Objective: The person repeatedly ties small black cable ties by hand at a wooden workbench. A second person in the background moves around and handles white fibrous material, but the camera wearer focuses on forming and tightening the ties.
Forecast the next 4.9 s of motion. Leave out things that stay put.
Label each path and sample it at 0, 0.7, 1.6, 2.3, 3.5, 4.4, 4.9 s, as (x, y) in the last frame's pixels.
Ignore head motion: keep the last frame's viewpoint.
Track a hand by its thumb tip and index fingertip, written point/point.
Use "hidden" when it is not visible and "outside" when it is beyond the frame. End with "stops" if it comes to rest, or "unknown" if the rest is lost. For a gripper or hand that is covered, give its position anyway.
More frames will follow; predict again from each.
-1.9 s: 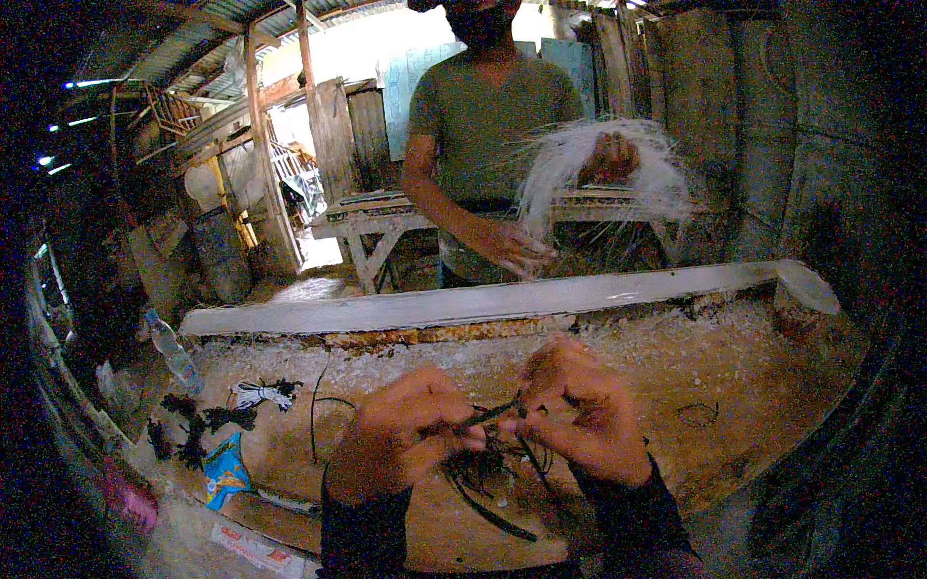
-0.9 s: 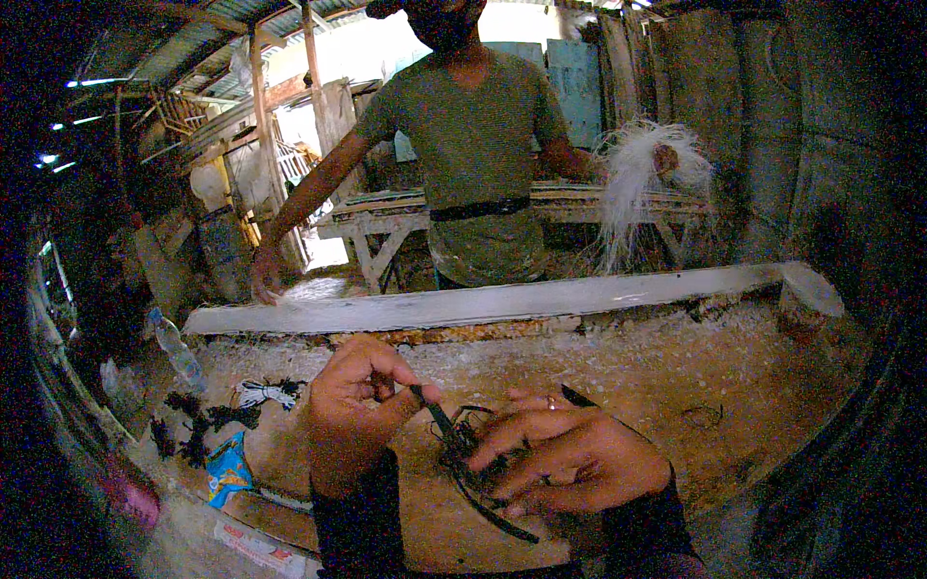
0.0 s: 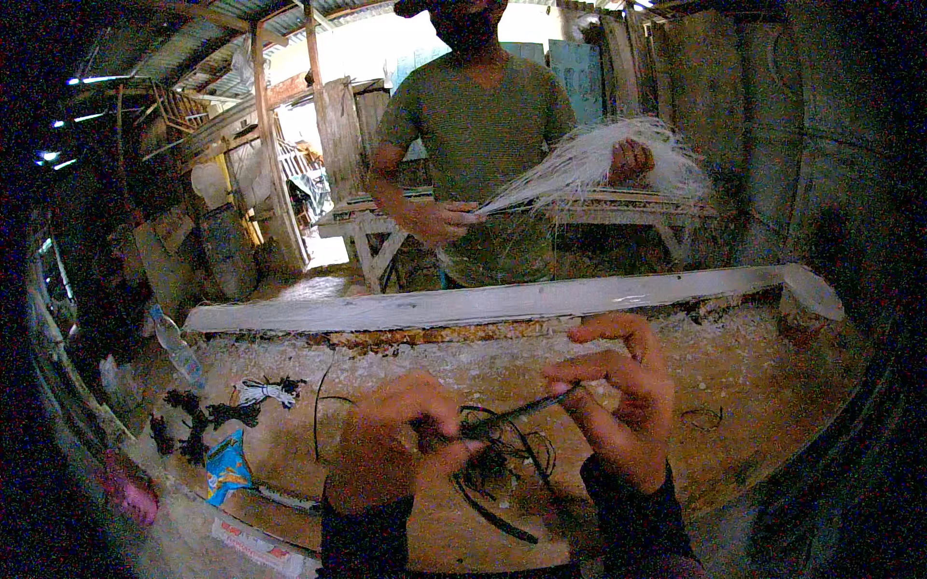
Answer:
thin black tie strip: (510, 414) (449, 448) (483, 410) (448, 404) (562, 429) (428, 427) (547, 411)
left hand: (478, 442)/(445, 426) (438, 429)/(436, 419) (442, 423)/(424, 416) (441, 376)/(421, 371) (550, 525)/(562, 507) (425, 365)/(407, 365) (503, 455)/(514, 442)
right hand: (551, 402)/(549, 381) (504, 497)/(496, 480) (532, 416)/(528, 406) (480, 488)/(477, 475) (551, 370)/(550, 351) (470, 512)/(455, 491) (566, 380)/(584, 371)

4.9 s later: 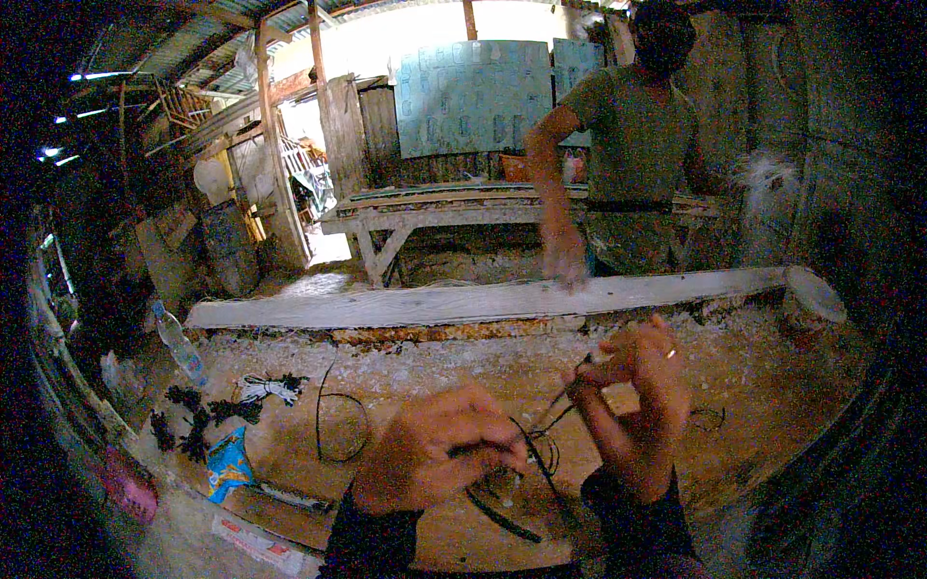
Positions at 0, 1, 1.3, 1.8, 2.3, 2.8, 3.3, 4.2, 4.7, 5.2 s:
thin black tie strip: (553, 411) (490, 394) (495, 423) (493, 442) hidden hidden hidden hidden hidden hidden
flat black tie strip: (533, 450) (533, 450) (533, 450) (533, 450) (533, 450) (497, 427) (481, 433) (453, 416) (489, 406) (496, 415)
left hand: (509, 455)/(519, 442) (447, 381)/(450, 373) (467, 391)/(462, 391) (473, 424)/(471, 423) (464, 414)/(469, 405) (486, 427)/(502, 408) (468, 414)/(478, 408) (422, 389)/(425, 382) (517, 432)/(517, 428) (516, 430)/(518, 427)
right hand: (572, 381)/(591, 372) (540, 416)/(549, 406) (517, 451)/(520, 443) (514, 469)/(514, 453) (519, 463)/(532, 448) (522, 448)/(522, 430) (522, 452)/(517, 439) (580, 419)/(574, 413) (531, 432)/(533, 434) (526, 440)/(530, 437)

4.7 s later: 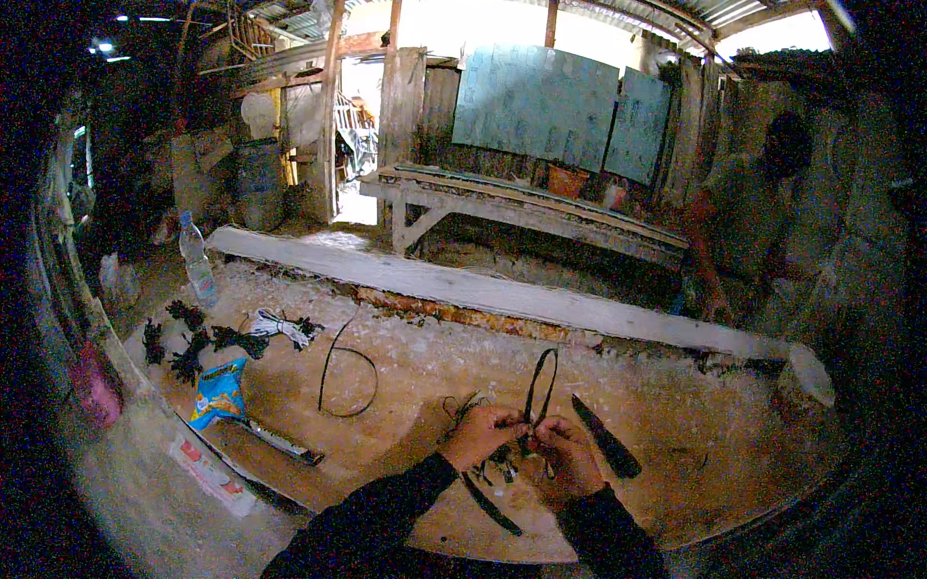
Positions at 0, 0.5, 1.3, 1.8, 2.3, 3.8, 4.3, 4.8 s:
flat black tie strip: (540, 386) (544, 396) (522, 393) (514, 394) (498, 387) (551, 394) (560, 405) (543, 414)

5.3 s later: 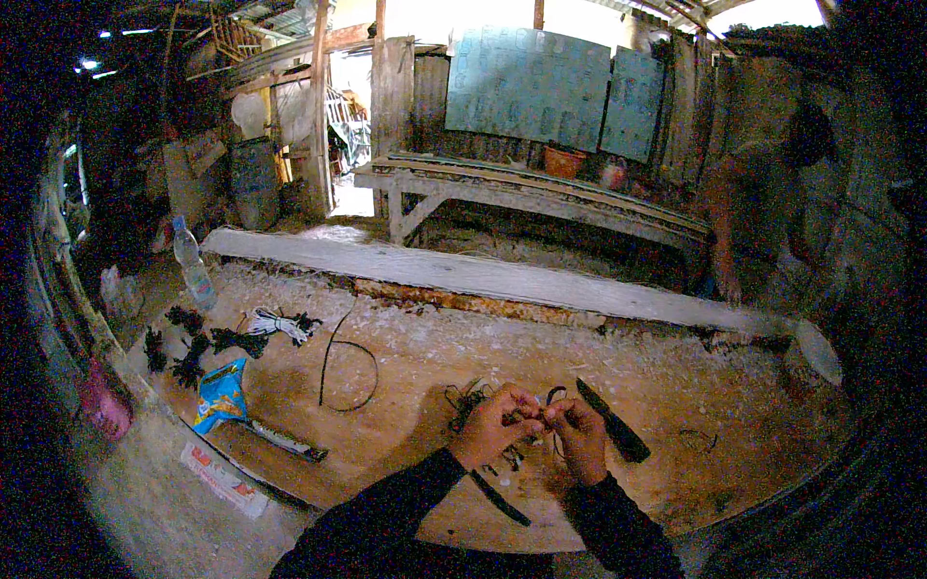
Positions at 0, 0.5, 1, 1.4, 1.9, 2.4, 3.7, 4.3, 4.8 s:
flat black tie strip: (553, 400) (563, 392) (558, 395) (545, 398) (540, 415) (539, 405) (544, 405) stops

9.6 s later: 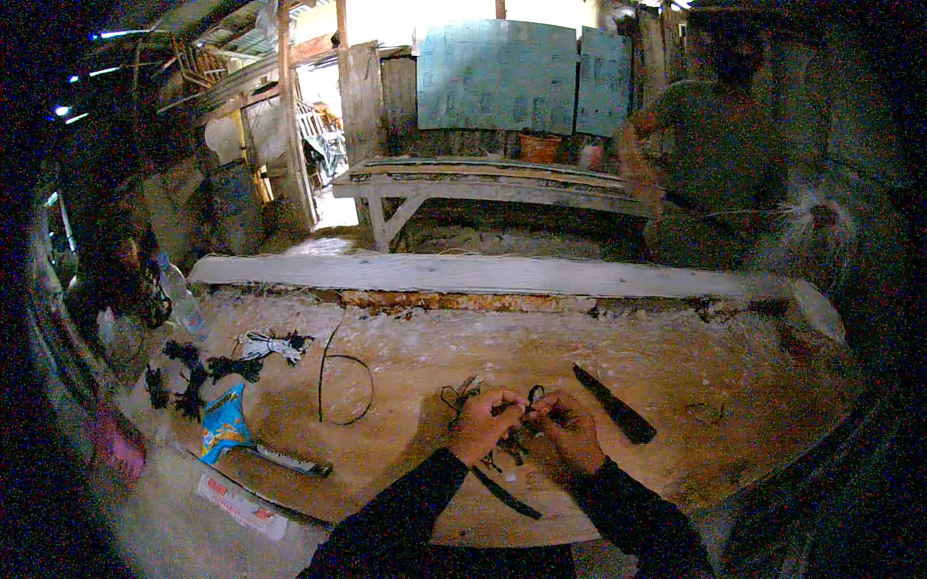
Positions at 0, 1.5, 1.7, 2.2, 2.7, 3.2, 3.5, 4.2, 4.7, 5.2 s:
flat black tie strip: (535, 398) (540, 389) (536, 376) (539, 378) (536, 383) (531, 385) (531, 386) (527, 395) (533, 399) (523, 404)
left hand: (522, 407)/(524, 404) (525, 412)/(526, 394) (515, 397)/(519, 389) (518, 406)/(525, 398) (515, 401)/(516, 405) (519, 400)/(521, 401) (520, 399)/(520, 402) (505, 387)/(501, 395) (522, 411)/(524, 396) (507, 404)/(511, 401)
right hand: (534, 413)/(537, 410) (533, 420)/(536, 415) (528, 408)/(529, 402) (522, 428)/(528, 406) (529, 425)/(525, 410) stops

